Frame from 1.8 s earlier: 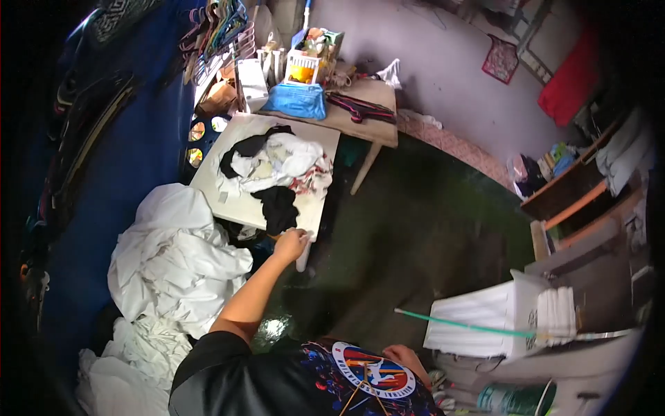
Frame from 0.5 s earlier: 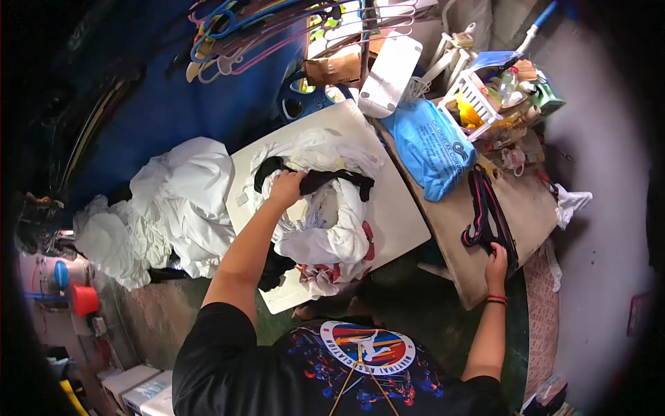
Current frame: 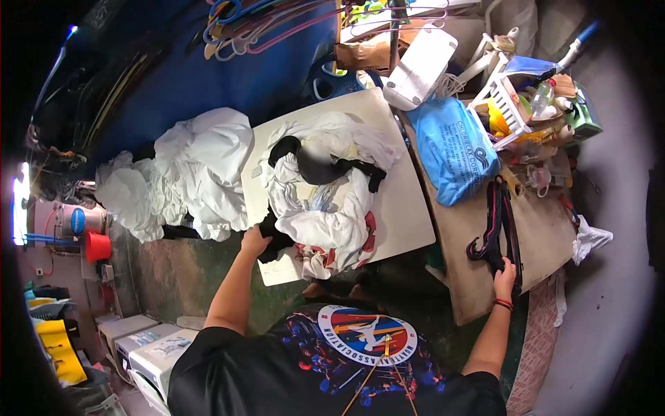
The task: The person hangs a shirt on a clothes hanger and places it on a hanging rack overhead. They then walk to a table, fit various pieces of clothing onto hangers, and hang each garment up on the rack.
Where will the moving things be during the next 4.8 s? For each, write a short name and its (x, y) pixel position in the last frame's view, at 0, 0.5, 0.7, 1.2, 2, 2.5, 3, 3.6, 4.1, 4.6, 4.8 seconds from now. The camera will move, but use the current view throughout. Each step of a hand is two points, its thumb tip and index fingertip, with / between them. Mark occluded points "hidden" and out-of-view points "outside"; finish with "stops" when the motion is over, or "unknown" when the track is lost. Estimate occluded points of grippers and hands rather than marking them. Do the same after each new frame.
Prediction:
black cloth garment: (275, 237) (265, 240) (271, 238) (188, 267) (212, 252) (275, 249) (263, 260) (265, 267) (252, 268) (268, 259) (264, 262)
thick black hanger: (497, 231) (515, 265) (442, 261) (275, 222) (328, 191) (345, 230) (330, 245) (318, 235) (313, 163) (318, 209) (306, 216)
left hand: (270, 239)/(259, 223) (243, 223)/(245, 221) (271, 237)/(261, 227) (195, 247)/(202, 244) (173, 224)/(167, 208) (249, 196)/(255, 189) (242, 218)/(245, 206) (238, 253)/(250, 231) (213, 222)/(221, 206) (202, 238)/(206, 231) (203, 238)/(208, 233)
right hand: (502, 272)/(506, 258) (495, 258)/(499, 251) (433, 256)/(428, 249) (275, 268)/(269, 248) (330, 253)/(335, 239) (358, 267)/(349, 255) (356, 269)/(345, 261) (360, 253)/(351, 237) (339, 280)/(333, 266) (429, 254)/(427, 243) (426, 260)/(426, 247)

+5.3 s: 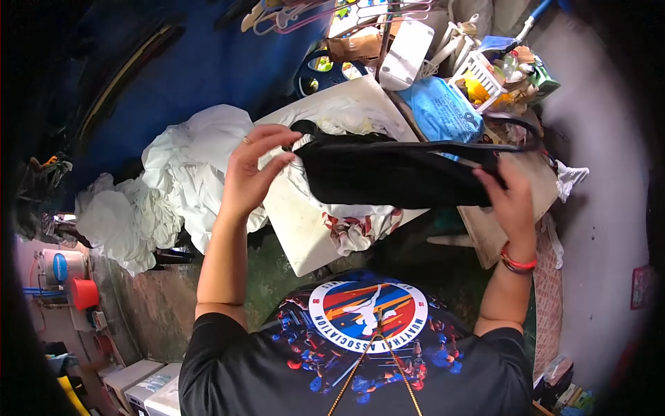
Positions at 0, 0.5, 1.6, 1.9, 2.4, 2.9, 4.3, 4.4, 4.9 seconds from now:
black cloth garment: (395, 177) (495, 201) (487, 218) (492, 197) (482, 174) (488, 194) (502, 178) (497, 173) (513, 194)
black bra: (338, 135) (338, 135) (341, 141) (317, 96) (170, 43) (323, 48) (461, 224) (464, 213) (462, 202)
thick black hanger: (457, 148) (512, 175) (515, 206) (524, 186) (525, 175) (523, 185) (550, 194) (553, 193) (537, 197)
plain white garment: hidden (366, 194) (333, 199) stops
left hand: (294, 156)/(297, 139) (336, 216)/(335, 201) (332, 159)/(326, 143) (293, 77)/(287, 79) unknown
right hand: (481, 177)/(489, 168) (537, 225)/(543, 223) (529, 240)/(534, 239) (528, 226)/(528, 223) (517, 214)/(513, 216) (506, 216)/(505, 215) (529, 247)/(527, 236) (538, 246)/(529, 236) (527, 229)/(527, 213)

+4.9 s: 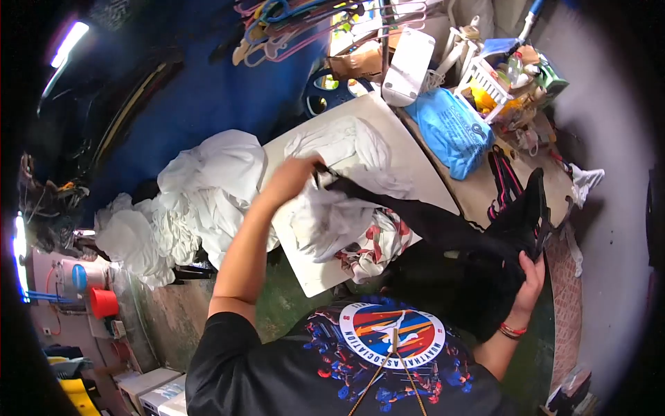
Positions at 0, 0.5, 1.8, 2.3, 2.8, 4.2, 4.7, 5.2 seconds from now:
black cloth garment: (516, 216) (512, 211) (513, 217) (507, 232) (448, 240) (507, 213) (507, 195) (504, 220)
black bra: (452, 234) (454, 246) (457, 264) (449, 279) (447, 294) (474, 269) (467, 266) (453, 269)
thick black hanger: (542, 218) (542, 217) (558, 224) (538, 243) (488, 247) (544, 238) (561, 228) (533, 227)
plain white garment: (324, 227) (324, 227) (324, 227) (324, 227) (324, 226) (312, 230) (312, 230) (350, 229)
white garment with blue and yellow print: (343, 156) (343, 156) (343, 156) (343, 156) (343, 156) (339, 180) (334, 177) (334, 177)
left hand: (310, 170)/(319, 168) (336, 219)/(333, 220) (341, 248)/(332, 241) (324, 281)/(323, 277) (355, 253)/(348, 249) (261, 190)/(254, 185) (359, 236)/(366, 227) (343, 244)/(339, 233)
right hand: (530, 254)/(531, 236) (526, 254)/(529, 240) (542, 276)/(543, 257) (519, 294)/(524, 272) (474, 297)/(478, 281) (521, 275)/(526, 257) (536, 264)/(539, 248) (514, 263)/(518, 249)

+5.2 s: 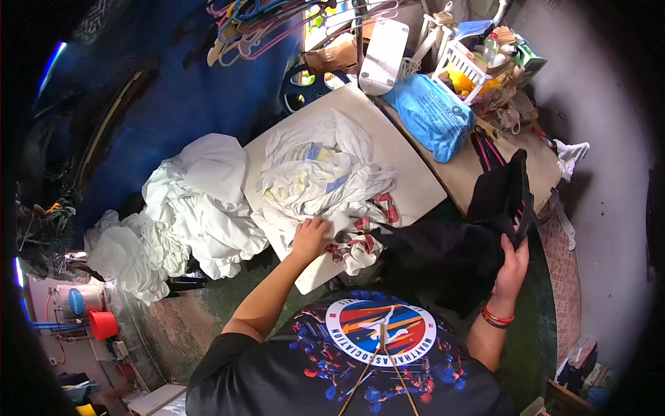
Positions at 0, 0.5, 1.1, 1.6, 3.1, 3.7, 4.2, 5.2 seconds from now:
black cloth garment: (494, 196) (490, 197) (316, 207) (354, 291) (186, 408) (161, 395) (127, 379) (109, 357)
black bra: (447, 250) (444, 243) (373, 297) (264, 264) (218, 411) (166, 384) (119, 362) (113, 368)
thick black hanger: (524, 200) (516, 194) (394, 227) (343, 223) (204, 409) (164, 388) (133, 374) (108, 367)
plain white garment: (338, 220) (271, 222) (271, 255) hidden hidden hidden hidden hidden
left hand: (332, 236)/(327, 225) (260, 231)/(264, 217) (338, 307)/(347, 287) (230, 340)/(250, 284) (203, 408)/(208, 402) (161, 388)/(162, 385) (131, 377)/(132, 372) (111, 371)/(111, 369)
right hand: (508, 237)/(511, 223) (497, 229)/(503, 209) (388, 298)/(386, 255) (351, 244)/(331, 238) (186, 379)/(183, 376) (157, 372)/(160, 373) (107, 357)/(108, 357) (106, 350)/(106, 348)

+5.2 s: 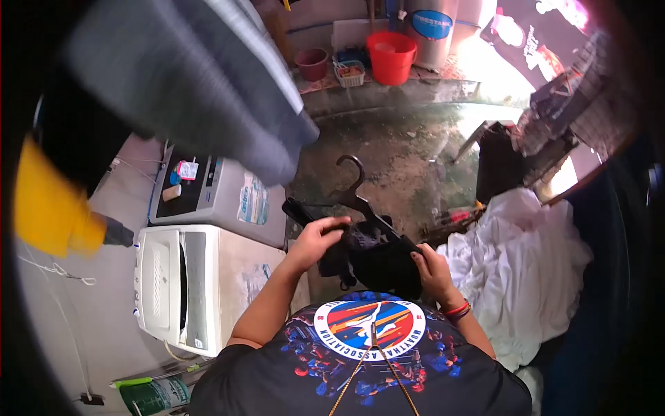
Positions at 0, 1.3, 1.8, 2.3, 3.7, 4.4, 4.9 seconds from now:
black cloth garment: (390, 265) (331, 54) outside hidden hidden hidden hidden
black bra: (353, 250) (301, 56) outside hidden hidden hidden hidden
thick black hanger: (353, 205) (289, 40) outside hidden hidden hidden hidden
left hand: (341, 232)/(347, 221) (298, 67)/(295, 52) outside (198, 44)/(196, 42) (323, 124)/(329, 132) (438, 224)/(441, 227) (428, 320)/(430, 320)
right hand: (413, 256)/(414, 253) (354, 46)/(355, 46) outside unknown

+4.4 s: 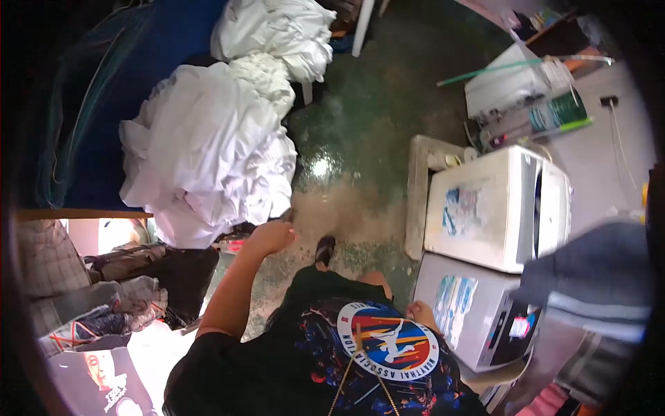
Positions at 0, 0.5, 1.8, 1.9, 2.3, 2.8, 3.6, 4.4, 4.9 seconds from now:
left hand: (297, 235)/(291, 232) (337, 134)/(331, 135) outside outside outside outside outside outside outside
right hand: (411, 307)/(409, 309) (425, 239)/(426, 243) (452, 57)/(452, 60) (450, 41)/(449, 44) outside outside outside outside outside

